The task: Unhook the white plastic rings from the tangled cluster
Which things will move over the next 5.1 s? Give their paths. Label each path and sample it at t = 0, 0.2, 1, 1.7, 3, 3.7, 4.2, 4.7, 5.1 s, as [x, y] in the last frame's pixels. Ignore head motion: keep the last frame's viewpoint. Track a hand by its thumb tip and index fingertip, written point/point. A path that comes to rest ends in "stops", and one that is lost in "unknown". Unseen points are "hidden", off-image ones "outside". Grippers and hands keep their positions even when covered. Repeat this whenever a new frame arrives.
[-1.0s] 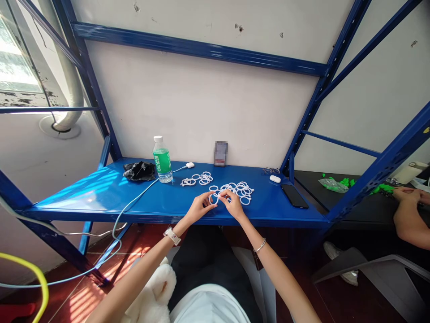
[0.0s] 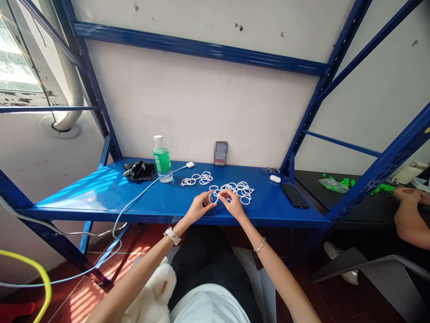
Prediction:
left hand: [218, 203]/[217, 191] [217, 202]/[216, 190] [215, 198]/[212, 206] [216, 201]/[214, 193] [217, 201]/[215, 197] [209, 192]/[214, 198] [193, 193]/[195, 184] [191, 191]/[191, 192] [193, 185]/[192, 188]
right hand: [219, 196]/[218, 195] [220, 195]/[218, 195] [220, 194]/[218, 192] [219, 195]/[217, 194] [219, 196]/[216, 193] [220, 194]/[218, 198] [227, 189]/[226, 196] stops

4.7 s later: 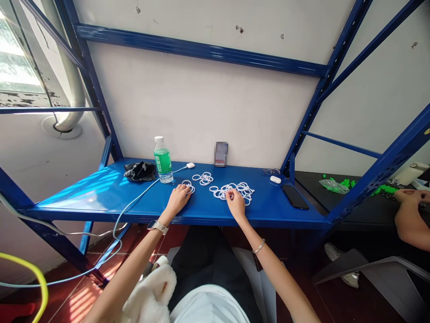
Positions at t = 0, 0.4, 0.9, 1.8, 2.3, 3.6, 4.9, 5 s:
white plastic ring: [185, 187] [187, 188] [209, 199] stops
left hand: [191, 192]/[191, 193] [193, 186]/[193, 189] [208, 192]/[207, 199] [217, 204]/[217, 192] stops
right hand: [226, 191]/[227, 195] [226, 192]/[225, 194] [215, 202]/[213, 198] stops

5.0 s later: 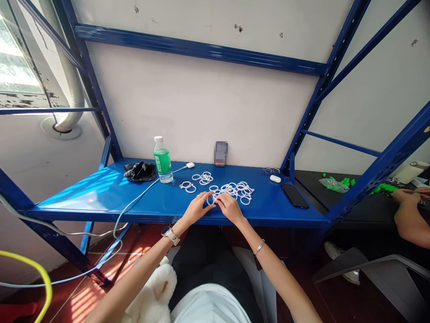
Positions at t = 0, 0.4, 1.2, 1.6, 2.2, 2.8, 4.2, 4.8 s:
left hand: [215, 204]/[216, 193] [215, 205]/[216, 194] [215, 205]/[216, 194] [215, 203]/[216, 192] [214, 202]/[216, 190] [214, 203]/[215, 190] [213, 201]/[212, 186] [197, 192]/[198, 194]
right hand: [217, 200]/[214, 200] [217, 200]/[215, 202] [217, 200]/[215, 203] [217, 200]/[213, 201] [216, 201]/[214, 198] [217, 200]/[214, 199] [222, 194]/[220, 195] [224, 193]/[222, 193]

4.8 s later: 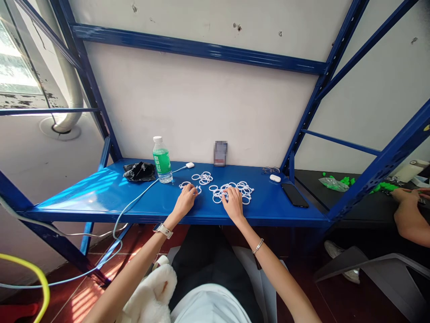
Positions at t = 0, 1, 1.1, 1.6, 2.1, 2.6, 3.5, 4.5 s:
white plastic ring: [196, 190] [211, 197] stops
left hand: [196, 192]/[198, 194] [214, 204]/[214, 189] [215, 204]/[214, 191] [215, 203]/[214, 192] [215, 204]/[214, 192] [216, 205]/[213, 194] [216, 206]/[214, 195] [216, 204]/[213, 192]
right hand: [223, 193]/[222, 193] [218, 197]/[214, 196] [218, 197]/[214, 197] [218, 198]/[215, 197] [218, 198]/[216, 198] [218, 198]/[215, 199] [218, 198]/[215, 201] [218, 197]/[216, 196]

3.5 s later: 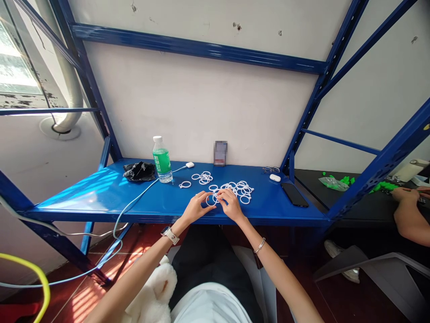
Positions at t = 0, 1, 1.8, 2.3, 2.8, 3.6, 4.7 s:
white plastic ring: [185, 184] [185, 184] [185, 184] [185, 184] [185, 184] [185, 184] [192, 191]
left hand: [216, 205]/[214, 195] [216, 203]/[214, 191] [216, 205]/[214, 193] [216, 204]/[214, 193] [216, 204]/[214, 193] [214, 202]/[214, 190] [196, 194]/[196, 191]
right hand: [219, 198]/[216, 201] [218, 197]/[216, 196] [219, 197]/[218, 201] [218, 198]/[215, 197] [218, 198]/[216, 200] [219, 197]/[216, 197] [224, 191]/[226, 197]

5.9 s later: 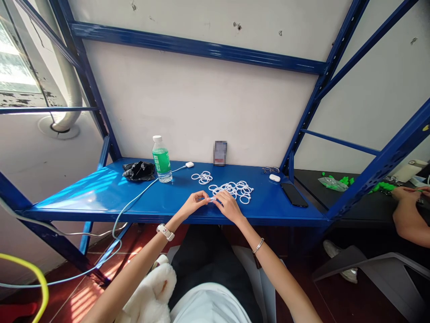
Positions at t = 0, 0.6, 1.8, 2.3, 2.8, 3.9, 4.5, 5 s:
left hand: [211, 198]/[208, 201] [211, 198]/[211, 202] [213, 203]/[214, 192] [212, 204]/[213, 192] [213, 204]/[212, 193] stops

